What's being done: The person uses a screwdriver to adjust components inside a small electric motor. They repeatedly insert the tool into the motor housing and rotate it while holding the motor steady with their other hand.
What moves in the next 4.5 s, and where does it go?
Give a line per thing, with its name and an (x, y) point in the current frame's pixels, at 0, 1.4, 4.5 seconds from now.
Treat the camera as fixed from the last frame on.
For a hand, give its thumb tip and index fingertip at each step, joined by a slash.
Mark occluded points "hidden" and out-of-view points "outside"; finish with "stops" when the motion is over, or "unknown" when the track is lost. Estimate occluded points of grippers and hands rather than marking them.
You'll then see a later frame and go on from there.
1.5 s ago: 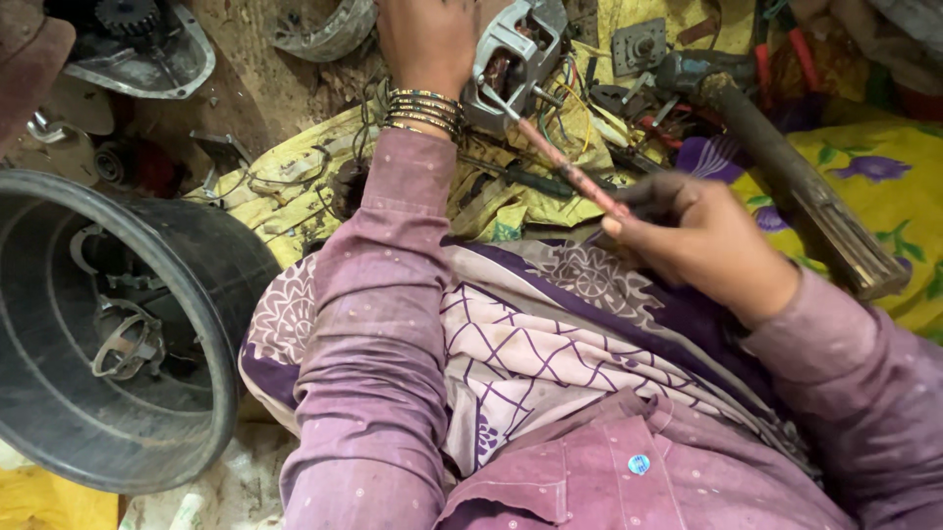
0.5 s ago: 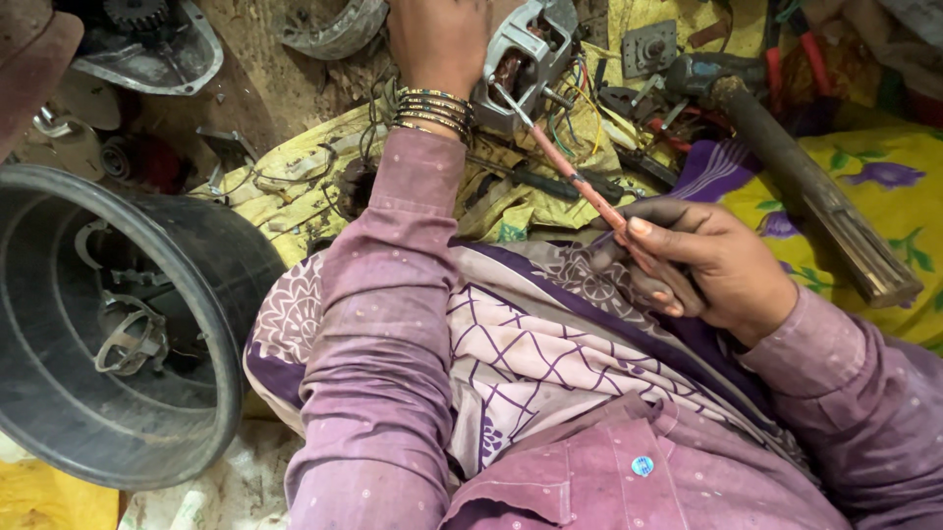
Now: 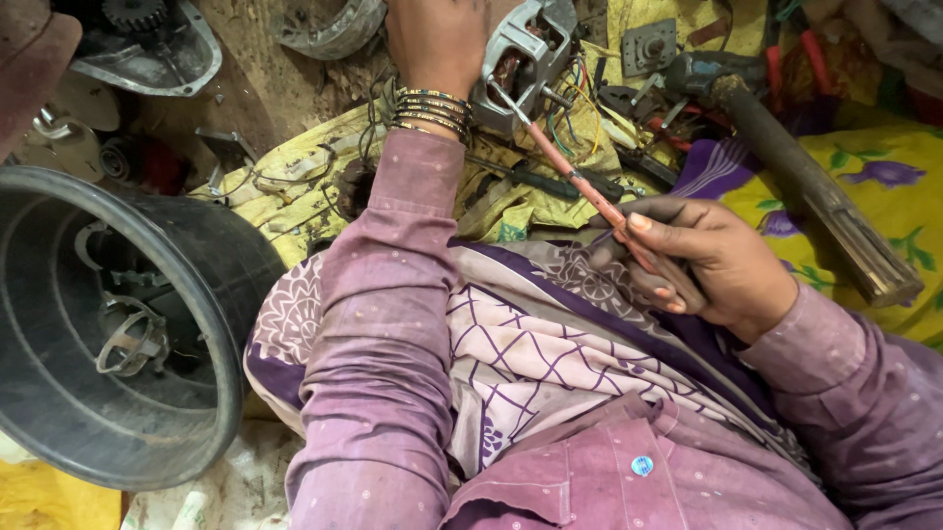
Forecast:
right hand: (645, 221)/(619, 237) (575, 193)/(593, 202) (636, 260)/(644, 211)

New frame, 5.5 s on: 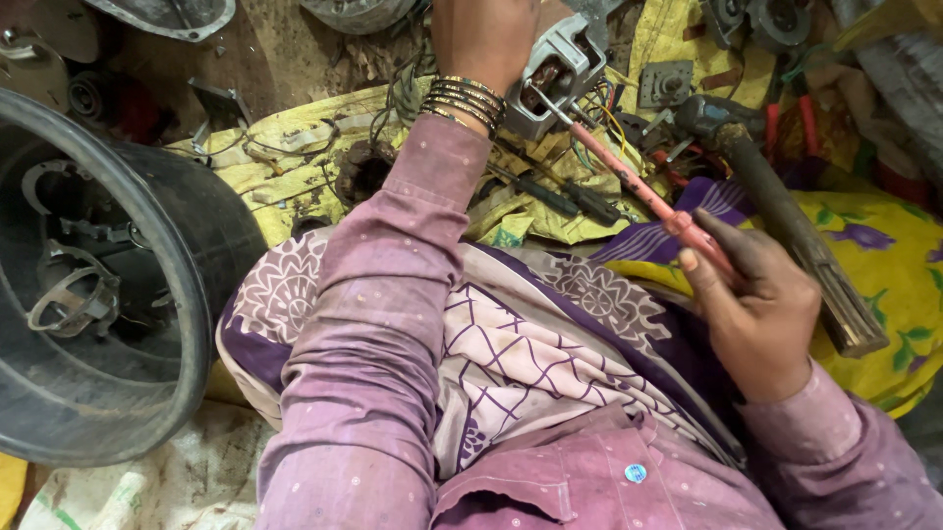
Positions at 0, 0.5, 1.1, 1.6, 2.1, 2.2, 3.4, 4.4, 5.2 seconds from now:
red-handled screwdriver: (642, 191) (639, 192) (635, 186) (631, 188) (631, 193) (638, 187) (625, 191) (545, 243) (545, 243)
small electric motor: (554, 71) (555, 68) (556, 67) (557, 68) (555, 65) (555, 63) hidden (558, 63) (556, 49)
right hand: (684, 253)/(702, 217) (688, 256)/(705, 220) (686, 252)/(704, 216) (680, 254)/(701, 217) (665, 249)/(694, 227) (704, 253)/(717, 226) (669, 248)/(685, 227) (648, 271)/(663, 262) (533, 85)/(539, 64)

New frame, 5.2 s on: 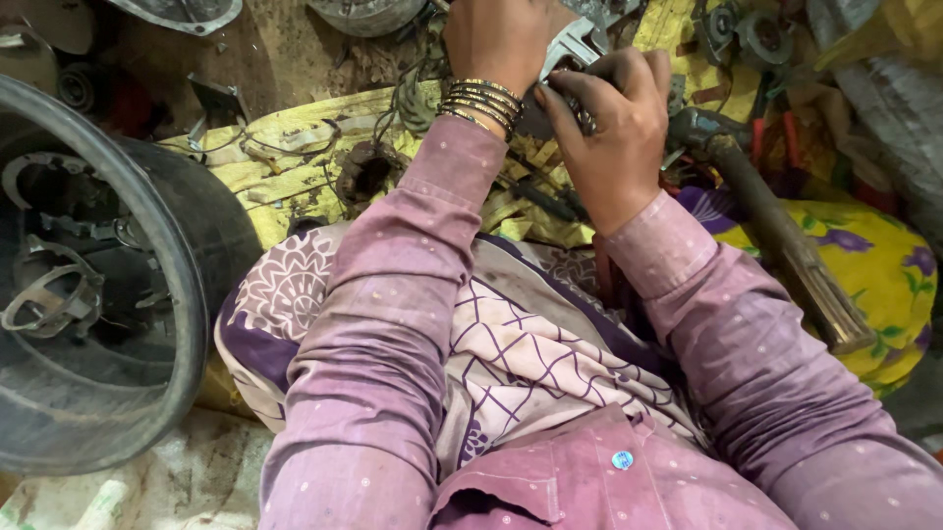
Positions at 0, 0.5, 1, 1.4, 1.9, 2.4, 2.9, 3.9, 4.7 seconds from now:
red-handled screwdriver: (601, 253) (601, 253) (601, 253) (577, 206) (718, 171) (645, 203) (638, 201) (644, 214) (671, 205)
small electric motor: (563, 65) (562, 68) (557, 76) (557, 77) (552, 87) (561, 78) stops
right hand: (552, 96)/(559, 76) (553, 96)/(566, 95) (590, 253)/(637, 187) (561, 236)/(583, 210) (628, 233)/(637, 206) (639, 278)/(648, 221) (637, 275)/(642, 218) (662, 262)/(631, 222) (685, 255)/(698, 220)

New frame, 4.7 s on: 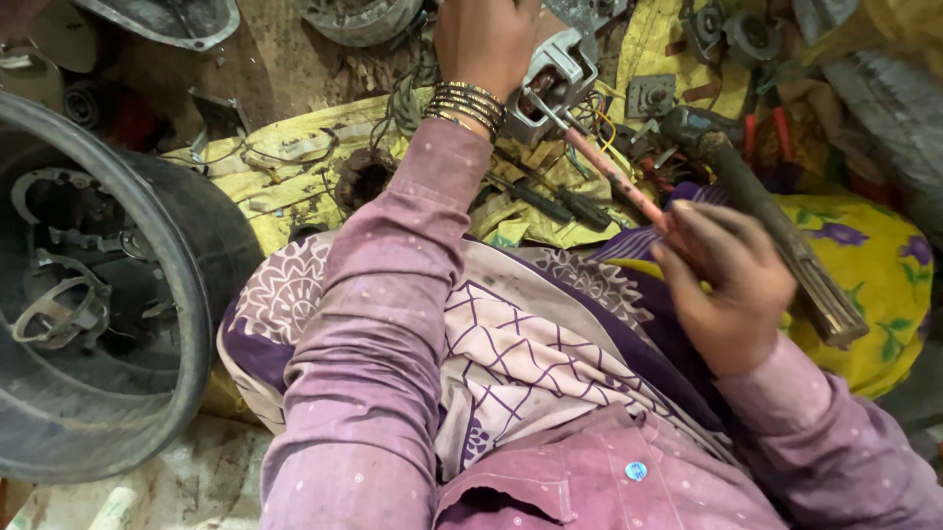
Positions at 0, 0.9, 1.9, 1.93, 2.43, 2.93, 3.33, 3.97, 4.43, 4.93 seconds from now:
red-handled screwdriver: (634, 196) (622, 195) (596, 207) (597, 207) (603, 204) (602, 186) (593, 162) (642, 176) (572, 120) (569, 121)
right hand: (675, 250)/(686, 215) (659, 250)/(678, 225) (601, 257)/(618, 229) (599, 257)/(618, 228) (587, 212)/(612, 202) (585, 188)/(614, 177) (588, 170)/(614, 158) (592, 139)/(615, 134) (533, 102)/(545, 78) (529, 100)/(542, 78)

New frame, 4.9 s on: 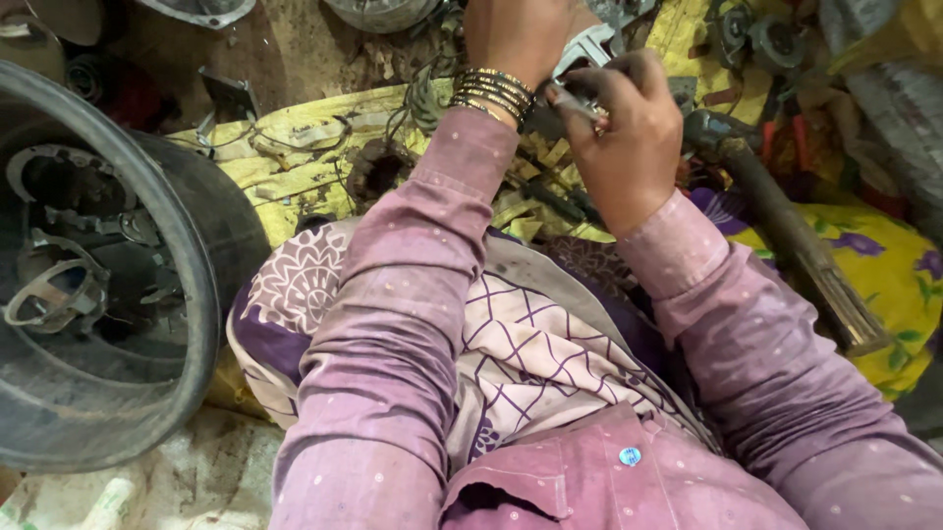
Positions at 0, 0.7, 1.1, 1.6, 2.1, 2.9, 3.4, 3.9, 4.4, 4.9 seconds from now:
red-handled screwdriver: (600, 121) (621, 124) (620, 134) (609, 131) (653, 135) (710, 141) (713, 137) (711, 143) (637, 163) (719, 106)
small electric motor: (575, 59) (574, 62) (573, 68) (574, 65) (573, 65) (608, 54) (563, 49) (547, 28) (573, 62) (566, 61)
long thin bolt: hidden (560, 85) (563, 92) (562, 93) (672, 132) (662, 79) (662, 79) (662, 79) (662, 79) hidden
left hand: outside/(545, 1) outside/(547, 2) outside/(549, 3) outside outside outside outside outside outside outside
right hand: (561, 97)/(577, 76) (566, 99)/(578, 87) (580, 110)/(590, 95) (568, 106)/(584, 90) (690, 159)/(707, 156) (677, 104)/(659, 116) (679, 105)/(663, 128) (669, 124)/(657, 129) (621, 190)/(631, 174) (717, 113)/(702, 113)

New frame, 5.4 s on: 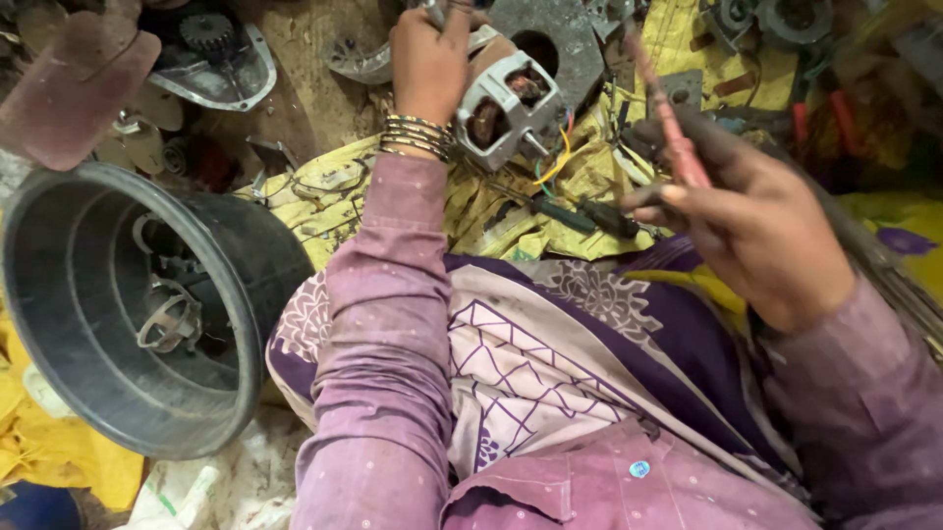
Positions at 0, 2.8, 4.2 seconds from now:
red-handled screwdriver: (666, 118) (644, 166) (630, 180)
metal socket wrench: (438, 13) hidden (468, 9)
left hand: outside/(479, 20) (497, 17)/(484, 21) (503, 4)/(493, 21)
right hand: (677, 196)/(674, 121) (661, 224)/(672, 171) (675, 211)/(664, 192)

